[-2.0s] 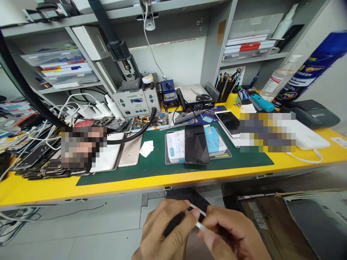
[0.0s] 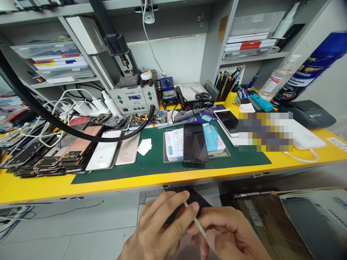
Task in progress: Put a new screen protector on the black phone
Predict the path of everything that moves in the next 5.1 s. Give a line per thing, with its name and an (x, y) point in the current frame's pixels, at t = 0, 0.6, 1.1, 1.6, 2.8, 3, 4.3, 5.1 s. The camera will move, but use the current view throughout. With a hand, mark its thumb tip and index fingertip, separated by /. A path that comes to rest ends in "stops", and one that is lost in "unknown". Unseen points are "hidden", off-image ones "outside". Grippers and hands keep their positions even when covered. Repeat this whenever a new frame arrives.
thin roll of clear tape: (199, 224) (206, 221) (206, 220) (203, 214) (206, 216) (204, 215) (201, 217) (201, 214)
left hand: (178, 214)/(194, 205) (179, 217)/(196, 212) (178, 218)/(194, 203) (184, 225)/(197, 213) (201, 232)/(196, 191) (202, 232)/(198, 194) (197, 235)/(188, 193) (200, 228)/(193, 190)

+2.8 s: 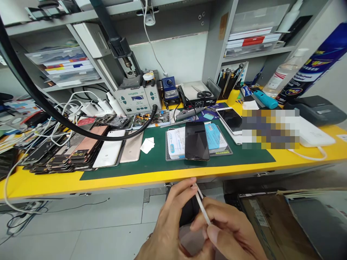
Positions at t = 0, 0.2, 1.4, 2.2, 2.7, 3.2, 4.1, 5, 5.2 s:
left hand: (201, 226)/(196, 187) (203, 226)/(198, 189) (198, 229)/(188, 189) (200, 223)/(193, 186) (195, 222)/(195, 191) (188, 223)/(191, 188) (187, 220)/(198, 204) (186, 216)/(198, 204) (189, 218)/(201, 205)
right hand: (208, 223)/(197, 236) (205, 221)/(197, 239) (206, 222)/(187, 221) (204, 217)/(191, 227) (207, 222)/(203, 245) (199, 229)/(183, 219) (200, 228)/(199, 238) (202, 229)/(205, 245) (205, 224)/(202, 239)

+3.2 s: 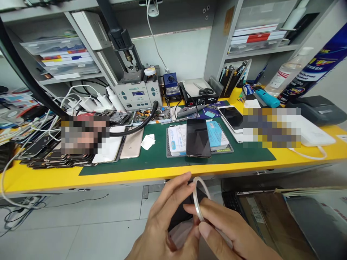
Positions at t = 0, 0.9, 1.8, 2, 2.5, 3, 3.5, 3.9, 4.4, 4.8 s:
thin roll of clear tape: (204, 203) (209, 202) (210, 207) (208, 204) (211, 208) (211, 211) (212, 213) (211, 213) (208, 202) (212, 202)
left hand: (190, 219)/(194, 185) (189, 216)/(200, 200) (187, 212)/(200, 200) (190, 214)/(203, 202) (223, 235)/(210, 200) (216, 229)/(211, 202) (225, 236)/(212, 204) (218, 230)/(212, 204) (188, 209)/(203, 199) (190, 216)/(200, 206)
right hand: (202, 225)/(185, 215) (201, 224)/(200, 234) (203, 225)/(206, 240) (207, 220)/(203, 235) (214, 213)/(206, 232) (215, 218)/(206, 235) (213, 221)/(211, 243) (213, 219)/(207, 241) (208, 223)/(198, 230) (204, 222)/(192, 210)

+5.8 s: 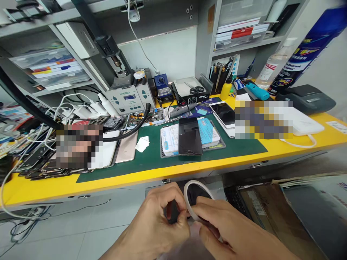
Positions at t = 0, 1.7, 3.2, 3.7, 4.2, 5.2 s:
thin roll of clear tape: (201, 203) (215, 206) (225, 200) (229, 195) (234, 188) (192, 173)
black phone with glossy blue back: (190, 136) (190, 136) (190, 136) (192, 130) (166, 104) (171, 124)
left hand: (180, 215)/(184, 218) (210, 194)/(203, 209) (179, 161)/(184, 146) (184, 146)/(192, 139) (139, 67)/(143, 87) (141, 98)/(145, 109)
right hand: (199, 226)/(201, 236) (213, 228)/(203, 210) (219, 184)/(216, 192) unknown

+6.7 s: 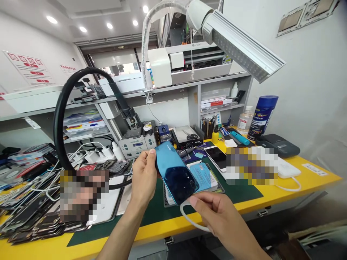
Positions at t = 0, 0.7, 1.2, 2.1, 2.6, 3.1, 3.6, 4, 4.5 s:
thin roll of clear tape: (196, 215) (209, 209) (203, 207) (200, 214) (203, 216) (204, 220) (204, 221) (202, 210) (205, 211)
black phone with glossy blue back: (175, 172) (173, 170) (173, 175) (175, 175) (176, 175) stops
left hand: (156, 148)/(156, 160) (154, 149)/(155, 159) (151, 160)/(154, 170) (154, 155)/(156, 167) (157, 163)/(159, 171) (160, 171)/(160, 174) (159, 172)/(156, 175) (164, 180)/(159, 177) (159, 173)/(154, 176)
right hand: (189, 194)/(193, 213) (197, 206)/(192, 205) (194, 196)/(195, 205) (197, 193)/(205, 213) (198, 198)/(201, 212) (198, 199)/(199, 208) (200, 196)/(200, 207) (198, 190)/(198, 200) (199, 189)/(197, 199)

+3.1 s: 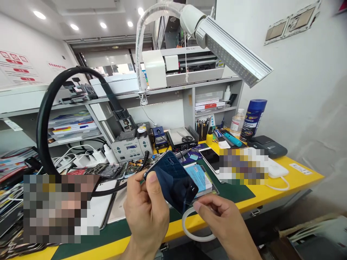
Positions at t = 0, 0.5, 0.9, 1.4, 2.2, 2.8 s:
thin roll of clear tape: (199, 224) (198, 226) (197, 214) (199, 215) (193, 217) (200, 217)
left hand: (154, 175)/(154, 178) (152, 177)/(150, 179) (157, 185)/(153, 182) (152, 177)/(147, 181) (145, 164)/(147, 176) (153, 158)/(152, 170)
right hand: (192, 202)/(194, 212) (194, 200)/(195, 210) (193, 194)/(193, 203) (194, 192)/(192, 202) (197, 188)/(205, 212) (194, 192)/(208, 216)

